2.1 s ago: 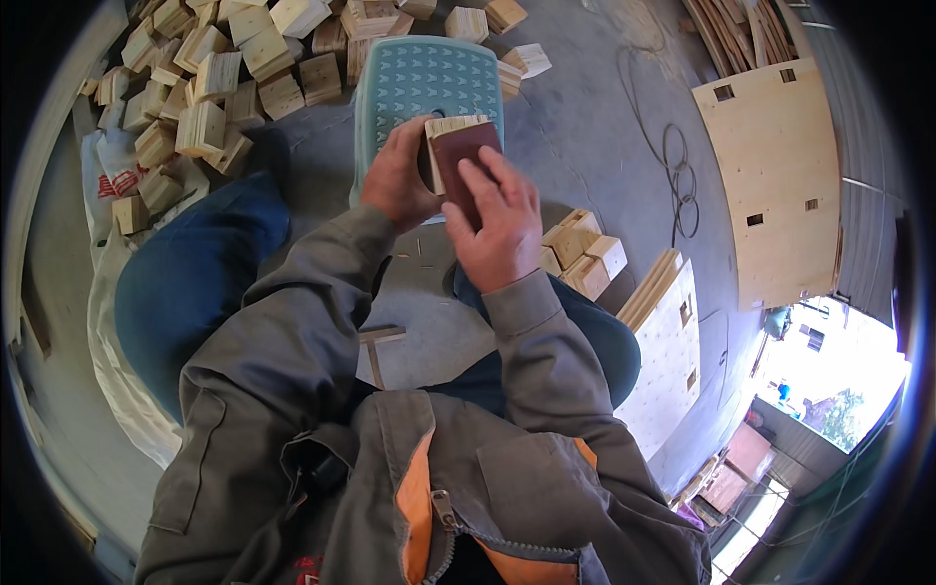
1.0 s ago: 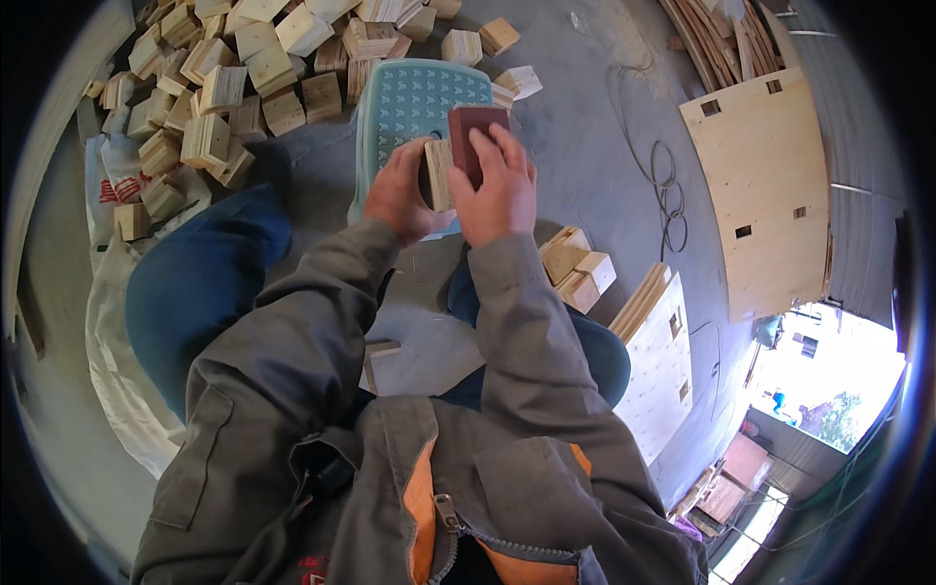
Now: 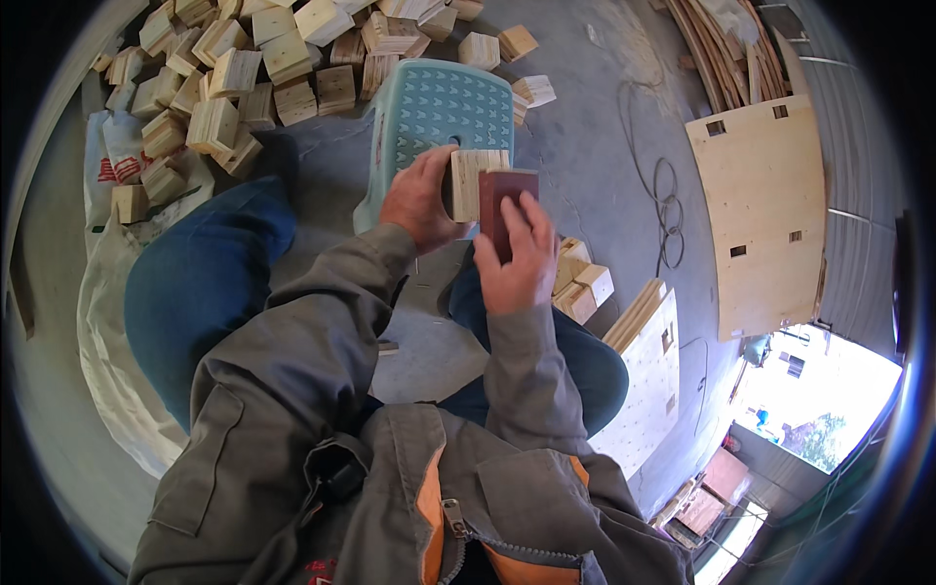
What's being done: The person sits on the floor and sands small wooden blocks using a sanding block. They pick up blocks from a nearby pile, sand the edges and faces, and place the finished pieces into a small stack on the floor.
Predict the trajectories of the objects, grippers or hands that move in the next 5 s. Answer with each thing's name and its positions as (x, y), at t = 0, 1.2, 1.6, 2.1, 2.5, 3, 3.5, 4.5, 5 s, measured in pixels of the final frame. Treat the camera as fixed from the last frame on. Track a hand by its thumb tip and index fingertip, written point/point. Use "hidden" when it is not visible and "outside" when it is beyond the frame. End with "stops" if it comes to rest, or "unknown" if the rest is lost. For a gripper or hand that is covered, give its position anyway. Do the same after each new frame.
dark red sanding block: (507, 209) (487, 221) (484, 127) (495, 234) (510, 126) (521, 250) (645, 232) (613, 214) (571, 202)
left hand: (467, 215)/(453, 147) (469, 211)/(454, 146) (472, 217)/(456, 147) (475, 218)/(456, 146) (471, 219)/(456, 147) (468, 216)/(457, 145) (466, 220)/(448, 137) (432, 223)/(447, 177) (417, 198)/(405, 121)
right hand: (480, 239)/(504, 200) (464, 251)/(481, 210) (465, 159)/(482, 120) (474, 266)/(491, 225) (492, 153)/(512, 118) (503, 270)/(530, 231) (616, 242)/(649, 214) (587, 221)/(620, 194) (551, 212)/(579, 179)

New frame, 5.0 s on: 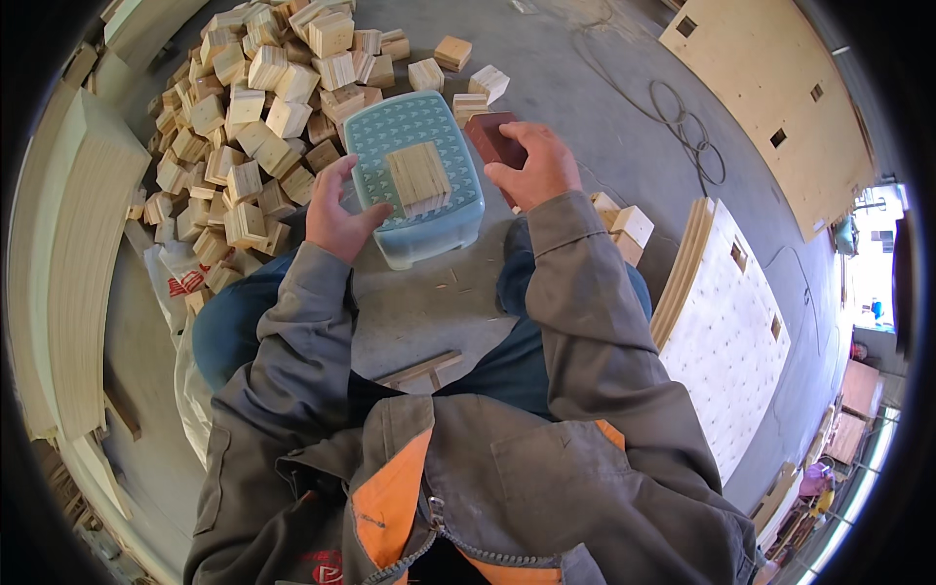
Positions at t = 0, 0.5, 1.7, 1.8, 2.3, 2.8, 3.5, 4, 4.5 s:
dark red sanding block: (496, 149) (489, 159) (437, 179) (430, 182) (395, 178) (406, 191) stops
small plywood block: (417, 177) (417, 177) (269, 129) (285, 124) (305, 131) (368, 133) (454, 150) (614, 174) (605, 210)
left hand: (383, 210)/(350, 160) (402, 231)/(365, 172) (269, 141)/(232, 121) (276, 140)/(240, 115) (295, 153)/(259, 111) (362, 163)/(335, 104) (399, 158)/(388, 91) (334, 171)/(330, 131) (310, 206)/(312, 162)
right hand: (489, 168)/(503, 129) (485, 180)/(496, 143) (441, 212)/(443, 171) (433, 213)/(428, 173) (391, 216)/(397, 168) (422, 196)/(449, 118) (451, 186)/(495, 106) (607, 168)/(633, 165) (602, 197)/(622, 205)

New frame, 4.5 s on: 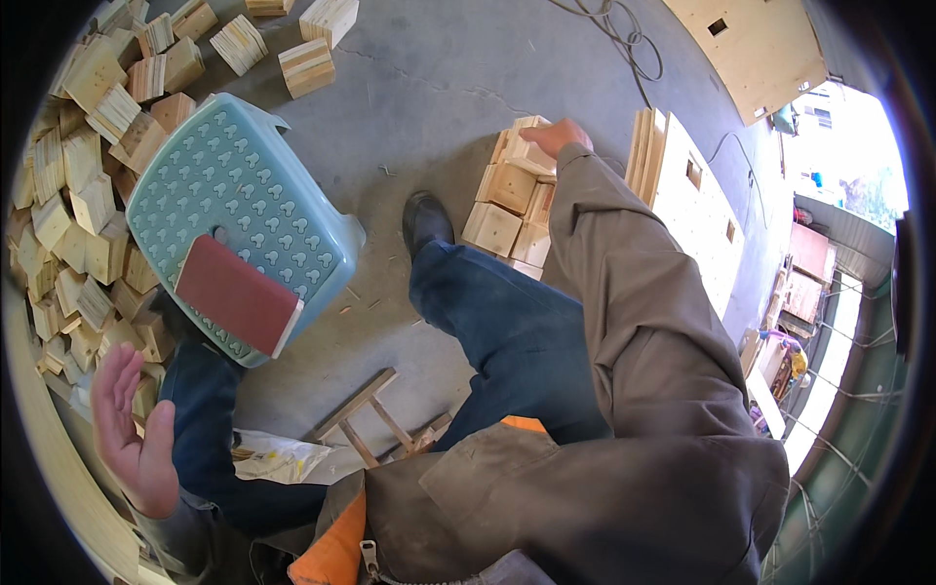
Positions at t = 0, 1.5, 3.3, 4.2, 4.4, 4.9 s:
small plywood block: (112, 387) (112, 387) (123, 343) (101, 352) (113, 388) (175, 364)
left hand: (152, 411)/(115, 344) (245, 449)/(190, 396) (130, 338)/(98, 334) (109, 338)/(69, 308) (120, 366)/(73, 324) (185, 354)/(126, 308)
right hand: (525, 135)/(553, 137) (528, 108)/(552, 79) (375, 395)/(341, 310) (338, 391)/(306, 304) (302, 371)/(270, 281) (273, 347)/(247, 250)

